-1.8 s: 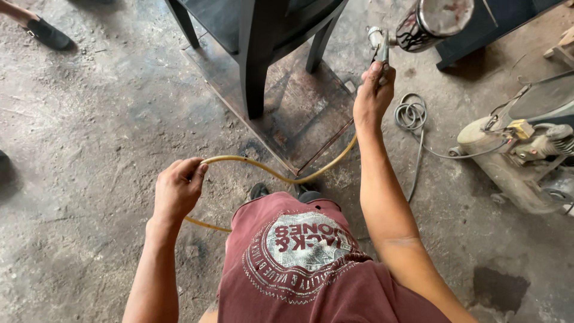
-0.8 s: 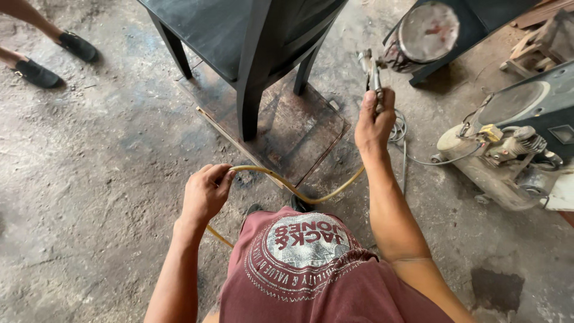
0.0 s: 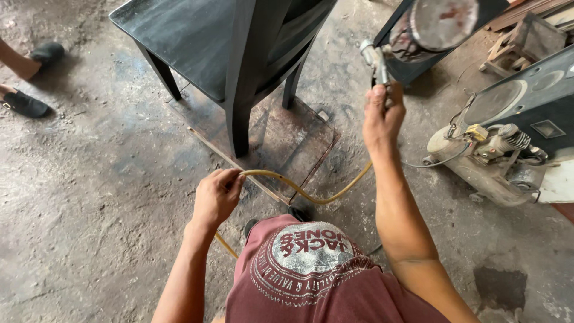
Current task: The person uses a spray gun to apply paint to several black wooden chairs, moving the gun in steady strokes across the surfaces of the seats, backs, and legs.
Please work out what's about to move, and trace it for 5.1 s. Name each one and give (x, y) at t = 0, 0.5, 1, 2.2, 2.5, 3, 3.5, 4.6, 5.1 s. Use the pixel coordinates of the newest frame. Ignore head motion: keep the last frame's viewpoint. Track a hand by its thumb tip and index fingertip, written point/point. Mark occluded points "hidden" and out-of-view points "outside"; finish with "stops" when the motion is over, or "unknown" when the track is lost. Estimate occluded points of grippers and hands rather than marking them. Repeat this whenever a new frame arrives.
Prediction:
metal spray gun with paint cup: (391, 51) (420, 11) (420, 23) (394, 71) (353, 93) (301, 90) (296, 70) (264, 92) (303, 10)
yellow air hose: (292, 185) (300, 168) (307, 175) (299, 173) (304, 165) (317, 156) (316, 150) (343, 112) (366, 93)
left hand: (243, 176)/(242, 171) (244, 159)/(243, 154) (247, 152)/(246, 145) (256, 150)/(254, 148) (273, 163)/(269, 165) (298, 159)/(295, 160) (298, 152)/(295, 149) (355, 122)/(350, 125) (365, 122)/(359, 125)
right hand: (379, 84)/(372, 92) (411, 46)/(406, 52) (416, 60)/(412, 73) (387, 101)/(374, 103) (341, 114)/(349, 101) (301, 108)/(314, 98) (299, 91)/(309, 89) (283, 95)/(279, 87) (324, 32)/(312, 29)

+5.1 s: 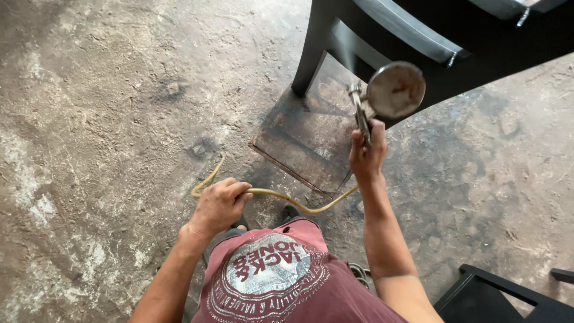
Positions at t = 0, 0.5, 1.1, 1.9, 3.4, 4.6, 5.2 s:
metal spray gun with paint cup: (371, 99) (387, 91) (422, 70) (461, 54) outside outside outside
yellow air hose: (291, 200) (296, 213) (302, 217) (317, 225) (309, 201) (229, 156) (206, 137)
left hand: (251, 196)/(249, 190) (253, 199)/(250, 192) (263, 198)/(261, 189) (269, 194)/(269, 185) (268, 139)/(273, 130) (249, 105)/(260, 103) (251, 105)/(262, 105)
right hand: (354, 131)/(363, 125) (371, 124)/(373, 126) (401, 113)/(394, 115) (440, 117)/(430, 115) (554, 106)/(507, 53) outside outside

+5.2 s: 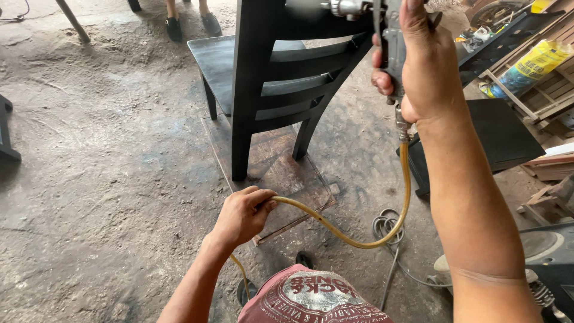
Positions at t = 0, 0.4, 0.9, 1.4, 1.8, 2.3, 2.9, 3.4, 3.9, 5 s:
metal spray gun with paint cup: (387, 18) (438, 31) (420, 52) (361, 56) (370, 52) (409, 45) (351, 81) (333, 92) (372, 76) (328, 139)
yellow air hose: (334, 230) (333, 227) (320, 231) (317, 237) (318, 236) (319, 228) (313, 237) (316, 238) (312, 232) (320, 228)
left hand: (275, 202)/(276, 194) (273, 206)/(274, 198) (262, 206)/(262, 196) (261, 207)/(261, 196) (261, 207)/(262, 196) (264, 208)/(264, 197) (263, 209)/(263, 199) (264, 210)/(263, 201) (261, 211)/(260, 202) (304, 209)/(299, 190)
right hand: outside/(390, 35) outside/(435, 29) (429, 56)/(406, 73) (375, 63)/(357, 93) (384, 58)/(364, 87) (415, 50)/(397, 78) (371, 96)/(344, 87) (343, 101)/(329, 124) (377, 81)/(365, 106) (328, 177)/(319, 166)

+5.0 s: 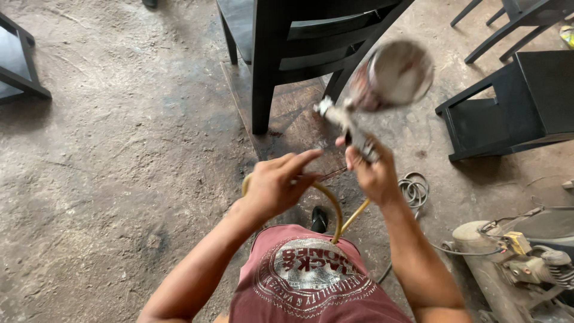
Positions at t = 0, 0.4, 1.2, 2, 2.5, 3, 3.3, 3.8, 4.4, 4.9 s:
metal spray gun with paint cup: (357, 106) (356, 145) (411, 56) (361, 76) (450, 51) (451, 28) (395, 49) (487, 32) outside outside
yellow air hose: (335, 203) (368, 198) (413, 191) (335, 169) (341, 178) (346, 172) (338, 176) (347, 187) (325, 167) (310, 187)
left hand: (320, 182)/(317, 160) (369, 180)/(377, 168) (389, 188)/(386, 166) (319, 176)/(312, 170) (305, 178)/(301, 170) (299, 177)/(293, 168) (295, 177)/(289, 168) (293, 170)/(289, 161) (265, 162)/(262, 152) (255, 161)/(256, 152)
right hand: (351, 150)/(342, 136) (355, 181)/(354, 165) (421, 97)/(399, 99) (350, 114)/(345, 105) (429, 90)/(418, 72) (431, 80)/(412, 67) (385, 101)/(370, 82) (465, 99)/(455, 51) (473, 28)/(441, 2) (442, 58)/(407, 39)

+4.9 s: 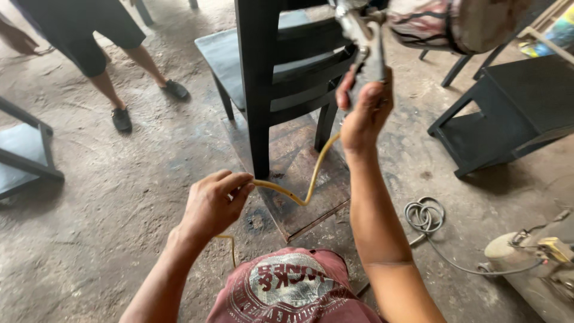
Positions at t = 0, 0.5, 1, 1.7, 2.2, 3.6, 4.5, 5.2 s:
metal spray gun with paint cup: (381, 25) (443, 32) (397, 41) (389, 132) (348, 177) (372, 76) (318, 178) (356, 133)
yellow air hose: (298, 200) (277, 218) (270, 222) (275, 243) (311, 237) (338, 232) (354, 244) (354, 220)
left hand: (251, 185)/(251, 178) (237, 193)/(240, 184) (231, 199)/(234, 190) (238, 212)/(238, 205) (280, 222)/(276, 219) (281, 226)/(279, 221) (333, 218)/(339, 198) (343, 209)/(324, 175)
right hand: (376, 87)/(355, 75) (438, 58)/(422, 74) (382, 78)/(396, 86) (378, 150)/(370, 160) (352, 209)/(347, 204) (388, 120)/(392, 119) (340, 216)/(335, 200) (358, 164)/(350, 151)

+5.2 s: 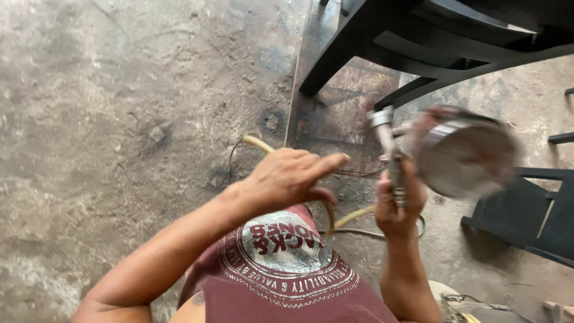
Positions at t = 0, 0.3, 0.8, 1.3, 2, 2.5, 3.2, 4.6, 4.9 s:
metal spray gun with paint cup: (411, 142) (437, 124) (346, 124) (389, 112) outside (412, 128) (344, 120) hidden hidden
yellow air hose: (331, 215) (328, 183) (326, 194) (309, 189) (301, 173) (301, 177) (316, 187) (439, 281) (481, 309)
left hand: (330, 200)/(342, 157) (301, 178)/(299, 168) (301, 184)/(299, 180) (276, 151)/(279, 144) (262, 133)/(271, 124) (273, 145)/(277, 139) (291, 169)/(291, 165) (380, 146)/(390, 142) (423, 170)/(431, 168)
right hand: (381, 172)/(387, 152) (411, 161)/(418, 139) (343, 144)/(353, 141) (372, 144)/(379, 150) outside (381, 155)/(395, 148) (336, 142)/(348, 144) unknown

